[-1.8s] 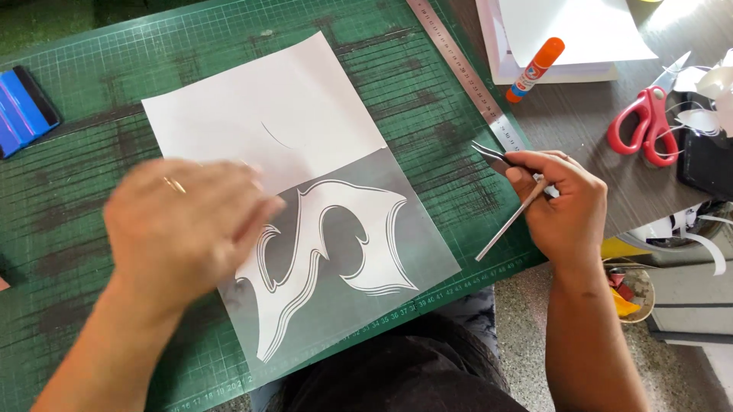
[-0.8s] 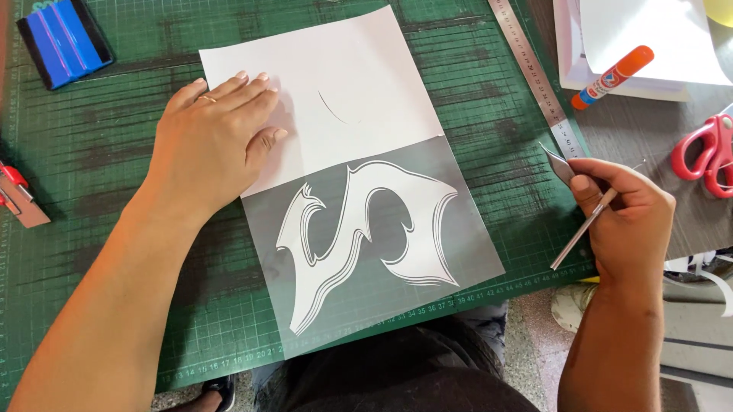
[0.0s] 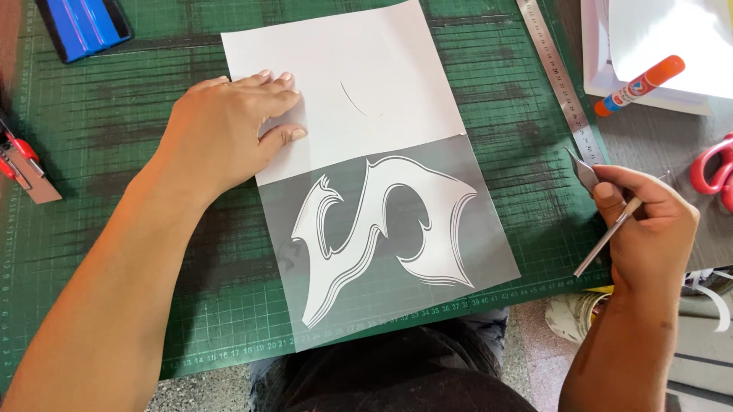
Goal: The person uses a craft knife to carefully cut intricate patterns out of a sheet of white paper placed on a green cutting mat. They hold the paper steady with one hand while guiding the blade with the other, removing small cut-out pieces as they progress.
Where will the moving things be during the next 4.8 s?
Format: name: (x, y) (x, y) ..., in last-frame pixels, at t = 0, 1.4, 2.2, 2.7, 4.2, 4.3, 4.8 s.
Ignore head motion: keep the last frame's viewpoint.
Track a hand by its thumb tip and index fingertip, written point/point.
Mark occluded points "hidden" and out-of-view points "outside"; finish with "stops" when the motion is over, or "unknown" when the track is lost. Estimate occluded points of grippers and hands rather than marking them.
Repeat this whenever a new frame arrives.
white and translucent vinyl sheet with S design: (362, 160) (400, 171) stops
metal tweezers: (585, 174) (471, 224) (451, 213) (430, 204) outside outside outside
thin metal hooked weeding pick: (609, 235) (517, 257) (498, 240) (475, 233) outside outside outside
left hand: (295, 131)/(298, 98) (369, 263)/(349, 102) (355, 267)/(329, 100) (356, 269)/(328, 101) (337, 255)/(313, 105) (331, 251)/(307, 102) (334, 246)/(313, 116)
right hand: (593, 182)/(600, 169) (480, 233)/(483, 212) (462, 221)/(455, 207) (444, 208)/(434, 199) outside outside outside

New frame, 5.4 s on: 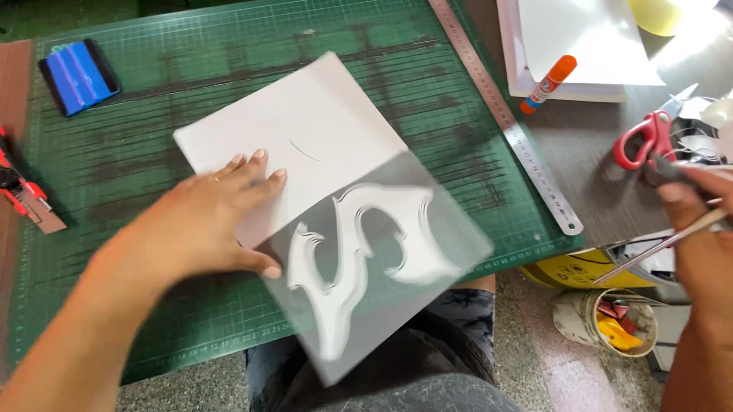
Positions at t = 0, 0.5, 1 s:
metal tweezers: (667, 172) (654, 138) (628, 135)
thin metal hooked weeding pick: (676, 238) (664, 201) (646, 183)
left hand: (273, 279)/(283, 175) (261, 281)/(229, 206) (298, 337)/(251, 266)
right hand: (670, 187)/(682, 172) (663, 154)/(670, 144) (632, 143)/(641, 138)

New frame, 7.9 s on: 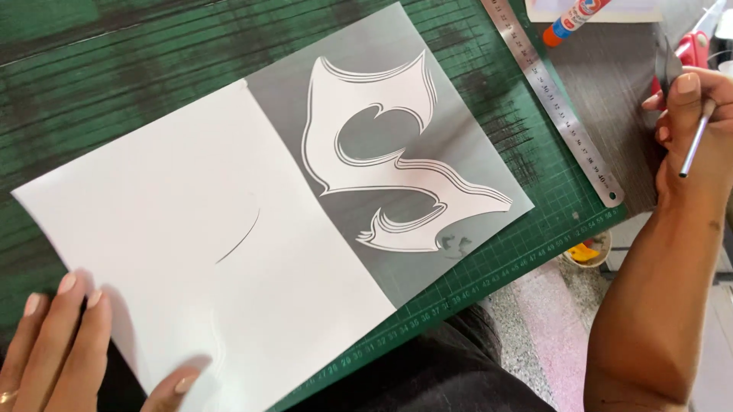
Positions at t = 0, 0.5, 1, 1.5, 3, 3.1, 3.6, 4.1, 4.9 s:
white and translucent vinyl sheet with S design: (315, 192) (300, 175) (329, 181) (269, 174) (267, 207) stops
metal tweezers: (668, 69) (628, 86) (613, 101) (630, 109) stops
thin metal hooked weeding pick: (699, 135) (635, 129) (636, 129) (701, 123) (427, 66) (424, 66) (431, 67) (427, 68) (377, 94)
left hand: (185, 361)/(103, 299) (225, 366)/(120, 327) (295, 396)/(216, 352) (317, 359)/(196, 320) (258, 93)/(290, 59) (279, 95)/(301, 64) (294, 100)/(305, 72) (289, 99)/(308, 70) (295, 101)/(327, 75)
right hand: (687, 76)/(678, 80) (622, 95)/(636, 87) (627, 97)/(637, 85) (724, 65)/(700, 70) (361, 53)/(380, 76) (362, 52)/(380, 77) (373, 56)/(386, 80) (372, 60)/(386, 80) (342, 88)/(340, 74)

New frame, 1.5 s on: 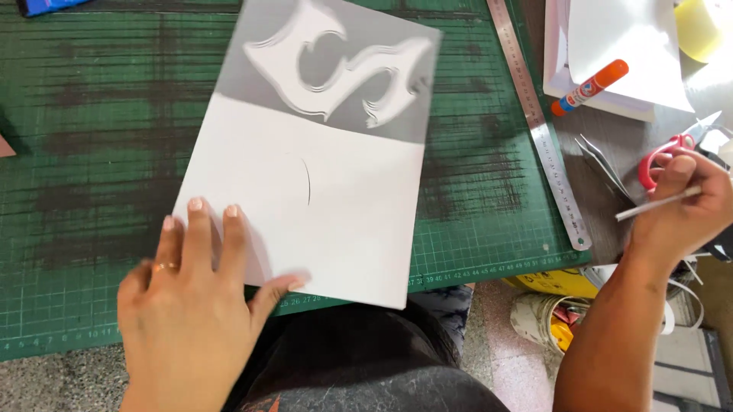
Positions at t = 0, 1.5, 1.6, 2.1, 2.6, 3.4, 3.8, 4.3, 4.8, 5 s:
white and translucent vinyl sheet with S design: (318, 124) (305, 156) stops
thin metal hooked weeding pick: (667, 200) (454, 92) (452, 91) (457, 93) (454, 93) (411, 101) (407, 108) (426, 165) (438, 215) (438, 229)
left hand: (306, 277)/(229, 212) (322, 80)/(354, 64) (337, 87)/(360, 70) (347, 95)/(362, 78) (343, 92)/(364, 76) (347, 94)/(377, 83) (351, 91)/(379, 82) (337, 95)/(374, 85) (339, 89)/(373, 85) (340, 89)/(373, 84)
right hand: (687, 155)/(672, 159) (408, 69)/(417, 90) (408, 69)/(417, 90) (416, 74)/(420, 93) (415, 77)/(421, 93) (386, 90)/(388, 78) (392, 85)/(388, 92) (402, 129)/(400, 138) (412, 178)/(411, 194) (413, 191)/(414, 209)

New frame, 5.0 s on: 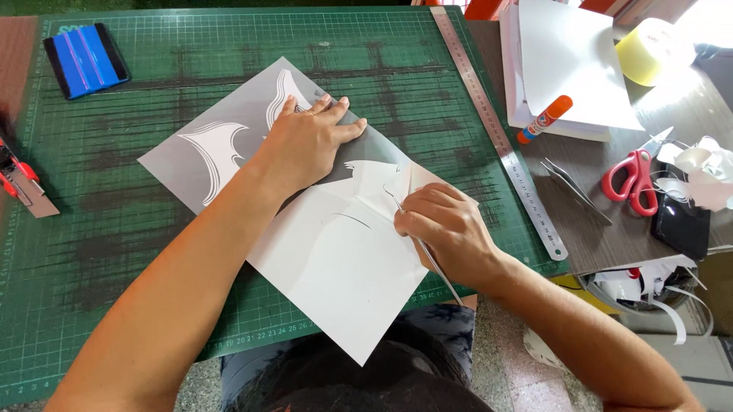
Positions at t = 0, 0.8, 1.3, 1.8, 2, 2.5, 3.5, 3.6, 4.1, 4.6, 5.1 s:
white and translucent vinyl sheet with S design: (305, 197) (314, 212) (314, 210) (306, 204) (305, 203) (305, 203) (305, 203) (305, 203) (305, 203) (313, 202) (310, 193)
thin metal hooked weeding pick: (426, 250) (430, 192) (442, 274) (483, 209) (469, 201) (475, 260) (470, 246) (461, 265) (418, 331) (477, 254) (461, 226)
left hand: (335, 136)/(362, 130) (371, 176)/(392, 173) (375, 175)/(396, 172) (387, 189)/(417, 184) (383, 192)/(424, 189) (385, 195)/(424, 184) (413, 198)/(445, 196) (413, 197)/(445, 196) (414, 196)/(448, 191) (408, 290)/(441, 269) (409, 262)/(413, 265)
right hand: (402, 218)/(405, 234) (419, 170)/(419, 180) (424, 242)/(424, 251) (460, 191)/(464, 192) (452, 179)/(454, 185) (470, 226)/(462, 240) (474, 218)/(466, 232) (469, 236)/(459, 249) (433, 296)/(421, 308) (458, 232)/(473, 231) (432, 205)/(459, 199)

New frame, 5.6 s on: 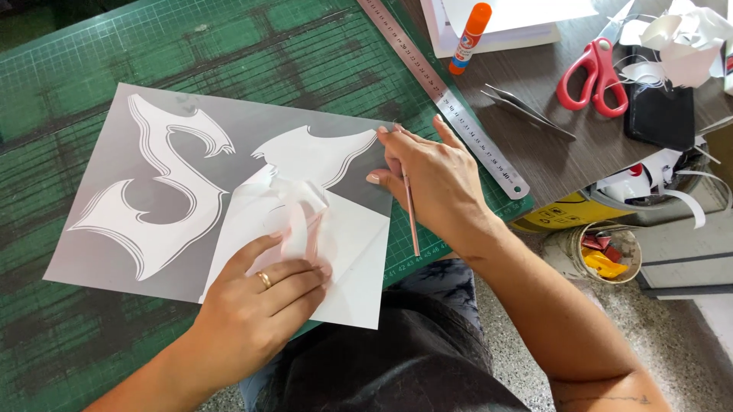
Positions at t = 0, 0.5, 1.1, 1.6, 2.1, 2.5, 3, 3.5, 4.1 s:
white and translucent vinyl sheet with S design: (229, 200) (229, 208) (238, 209) (238, 210) (237, 211) (236, 210) (236, 210) (235, 210) (227, 216)
left hand: (313, 291)/(319, 291) (302, 324)/(308, 322) (297, 356)/(303, 356) (288, 364)/(295, 362) (285, 367)/(287, 370) (283, 371)/(288, 375) (280, 376)/(287, 375) (274, 376)/(281, 374) (331, 164)/(354, 170)
right hand: (369, 175)/(381, 144) (370, 177)/(379, 144) (376, 177)/(385, 147) (378, 178)/(386, 146) (377, 175)/(387, 147) (378, 175)/(386, 147) (377, 175)/(385, 147) (375, 175)/(388, 157) (398, 167)/(389, 163)

